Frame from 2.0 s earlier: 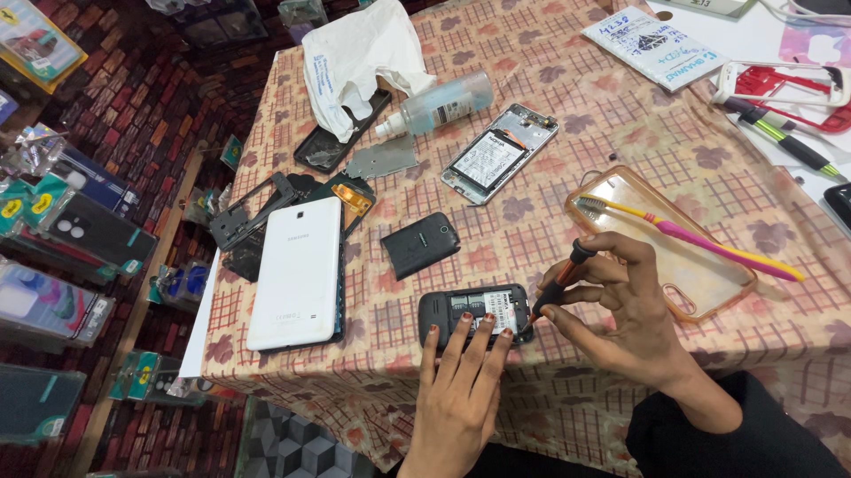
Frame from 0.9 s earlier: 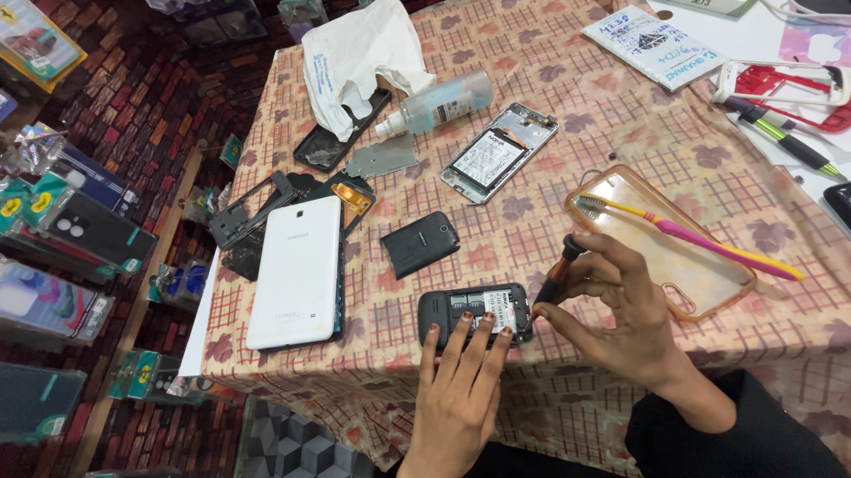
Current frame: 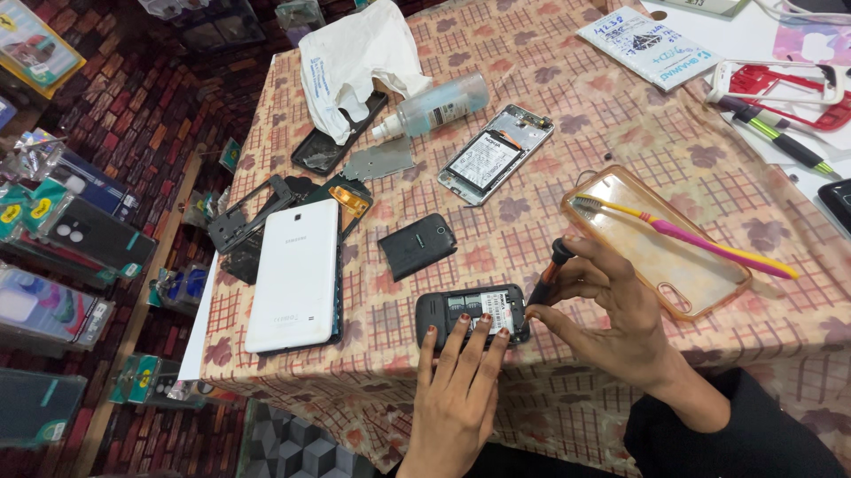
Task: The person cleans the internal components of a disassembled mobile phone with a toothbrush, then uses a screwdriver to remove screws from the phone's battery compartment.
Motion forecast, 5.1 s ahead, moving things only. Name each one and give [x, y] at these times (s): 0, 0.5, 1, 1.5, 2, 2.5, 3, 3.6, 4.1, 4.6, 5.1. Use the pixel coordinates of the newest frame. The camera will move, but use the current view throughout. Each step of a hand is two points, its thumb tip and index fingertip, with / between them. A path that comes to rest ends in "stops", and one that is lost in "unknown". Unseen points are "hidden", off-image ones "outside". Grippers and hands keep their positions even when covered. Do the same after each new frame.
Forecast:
black and orange screwdriver: [548, 276] [547, 315] [539, 321] [562, 294] [561, 299] [587, 298] [626, 288] [610, 300] [607, 308] [603, 316] [607, 317]
left hand: [492, 383]/[500, 333] [493, 380]/[501, 331] [495, 384]/[503, 332] [501, 381]/[506, 332] [508, 380]/[506, 331] outside/[562, 418] outside/[534, 436] [458, 466]/[462, 395] [512, 409]/[495, 355] [531, 417]/[512, 358] [532, 416]/[513, 357]
right hand: [537, 314]/[570, 240] [535, 341]/[564, 295] [542, 342]/[562, 311] [544, 319]/[592, 272] [541, 325]/[587, 279] [564, 322]/[616, 277] [596, 304]/[660, 245] [599, 314]/[651, 271] [592, 325]/[645, 285] [594, 338]/[632, 301] [592, 342]/[632, 292]

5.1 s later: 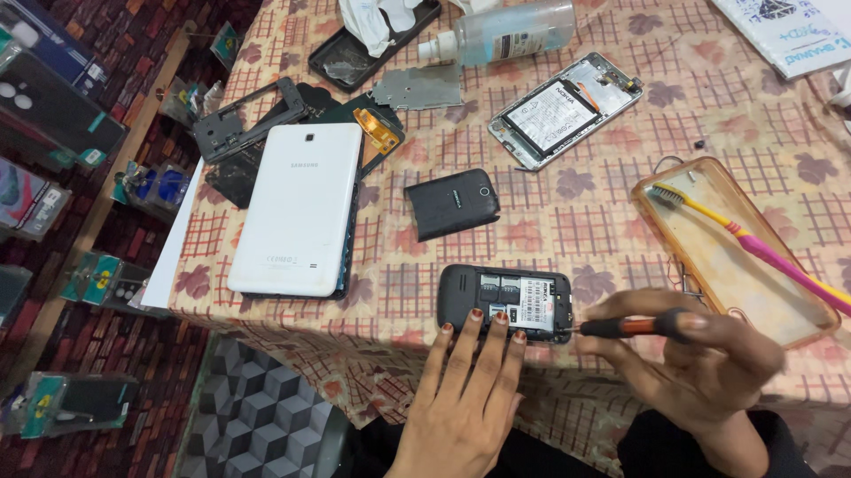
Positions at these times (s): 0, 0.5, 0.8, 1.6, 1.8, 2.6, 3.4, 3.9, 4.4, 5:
black and orange screwdriver: [633, 325] [614, 313] [611, 328] [598, 331] [612, 340] [616, 317] [624, 323] [619, 310] [683, 293] [711, 273]
left hand: [518, 400]/[512, 339] [519, 398]/[513, 337] [514, 394]/[511, 337] [513, 389]/[512, 337] [511, 387]/[511, 334] [519, 394]/[514, 335] [478, 352]/[494, 317] [549, 438]/[550, 394] outside/[551, 466] outside
right hand: [604, 344]/[678, 309] [604, 334]/[666, 303] [588, 345]/[647, 317] [588, 353]/[636, 336] [577, 344]/[638, 321] [594, 344]/[661, 314] [587, 338]/[669, 314] [604, 338]/[665, 294] [640, 327]/[639, 273] [678, 312]/[664, 281]

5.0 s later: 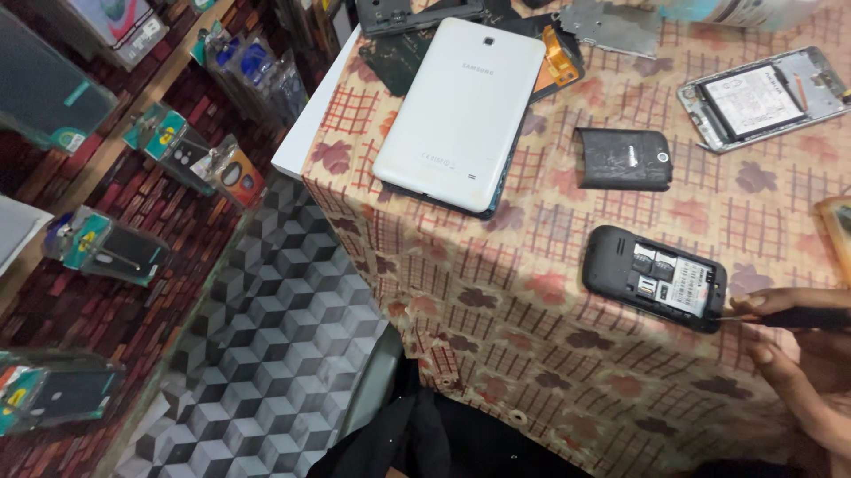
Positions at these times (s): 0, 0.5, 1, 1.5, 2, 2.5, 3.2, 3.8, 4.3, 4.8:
black and orange screwdriver: [804, 317] [784, 341] [697, 361] [680, 369] [665, 335] [686, 340] [706, 328] [693, 325] stops
small black phone with open back: [654, 278] [654, 278] [642, 282] [618, 288] stops
left hand: [541, 477]/[558, 468] [548, 457]/[566, 449] [581, 357]/[592, 334] [583, 347]/[589, 332] [589, 356]/[596, 330] [606, 353]/[625, 312] [608, 345]/[627, 308] [610, 330]/[627, 313] [606, 329]/[632, 303] [606, 325]/[630, 300]
right hand: [749, 344]/[748, 311] [708, 369]/[711, 322] [655, 366]/[753, 359] [642, 367]/[739, 364] [642, 366]/[725, 326] [659, 355]/[748, 323] [682, 349]/[765, 319] [663, 348]/[751, 316] [676, 341]/[762, 311] [673, 341]/[751, 312]

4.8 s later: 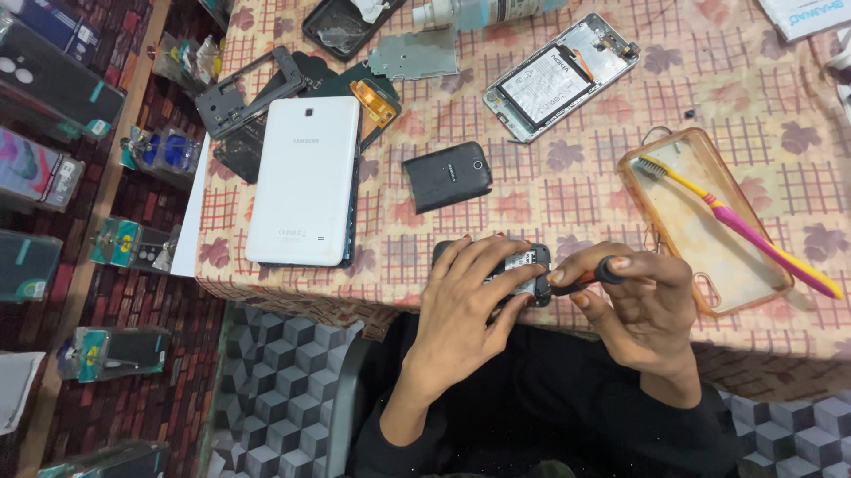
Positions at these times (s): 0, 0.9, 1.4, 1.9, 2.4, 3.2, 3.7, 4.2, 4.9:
black and orange screwdriver: [585, 278] [573, 281] [581, 279] [597, 273] [636, 278] [609, 276] [603, 272] [596, 275] [580, 270]
left hand: [524, 297]/[537, 269] [523, 297]/[536, 269] [525, 299]/[539, 275] [524, 298]/[529, 283] [532, 301]/[527, 288] [513, 296]/[511, 286] [513, 301]/[514, 287] [516, 302]/[516, 294] [515, 296]/[513, 288]
right hand: [578, 295]/[616, 258] [569, 300]/[603, 270] [568, 295]/[613, 257] [578, 288]/[626, 250] [608, 281]/[694, 261] [587, 283]/[659, 260] [579, 282]/[647, 258] [576, 284]/[641, 257] [564, 285]/[619, 248]

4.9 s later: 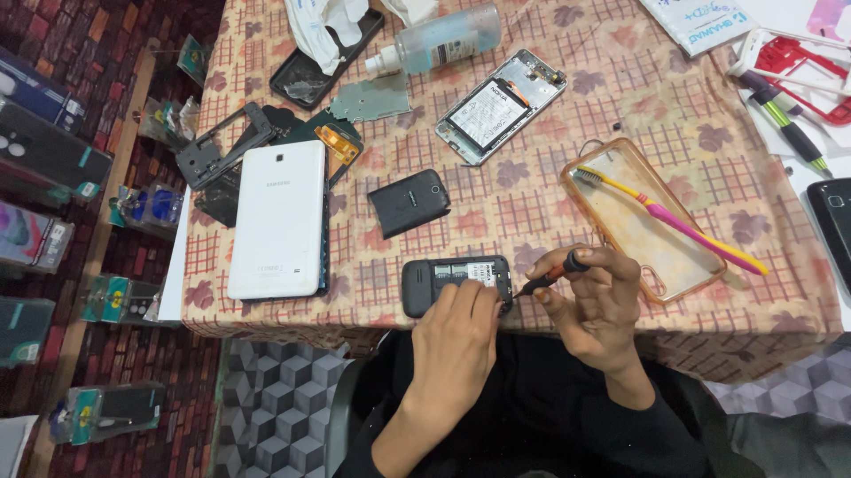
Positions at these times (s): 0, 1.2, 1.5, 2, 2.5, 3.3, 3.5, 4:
black and orange screwdriver: [551, 276] [553, 287] [555, 286] [552, 289] [528, 289] [547, 289] stops
left hand: [494, 308]/[492, 301] [497, 318]/[490, 284] [500, 316]/[486, 299] [493, 312]/[490, 304] [496, 313]/[490, 305] [499, 312]/[491, 305] [500, 310]/[491, 299] [500, 309]/[494, 297]
right hand: [539, 293]/[581, 251] [538, 306]/[584, 266] [539, 307]/[584, 267] [537, 310]/[581, 271] [519, 311]/[535, 277] [546, 308]/[569, 272] [544, 309]/[578, 268] [540, 315]/[574, 270]

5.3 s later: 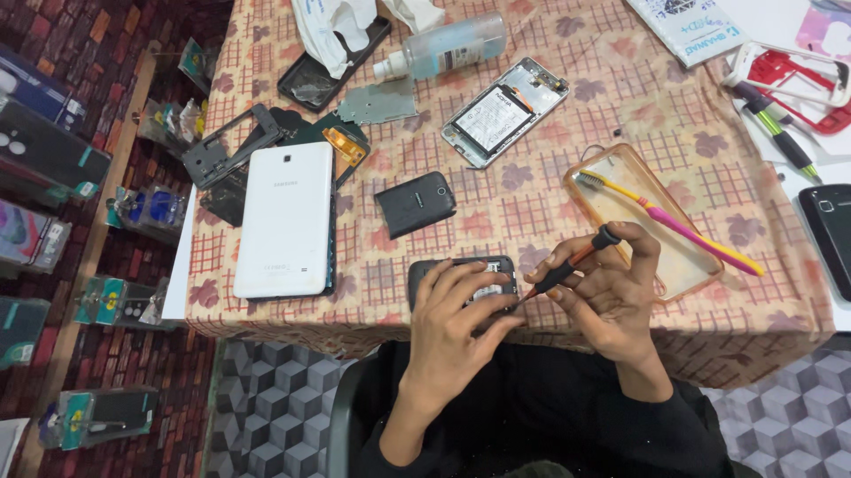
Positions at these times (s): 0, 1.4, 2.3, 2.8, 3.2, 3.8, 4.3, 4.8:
black and orange screwdriver: [572, 262] [699, 271] [563, 283] [529, 289] [532, 282] [538, 281] [551, 271] [541, 275]
left hand: [516, 321]/[506, 302] [568, 245]/[569, 219] [488, 267]/[484, 258] stops
right hand: [552, 289]/[609, 227] [645, 265]/[771, 282] [536, 301]/[594, 268] [524, 317]/[544, 276] [526, 310]/[550, 270] [533, 306]/[561, 264] [542, 299]/[582, 248] [537, 302]/[572, 252]

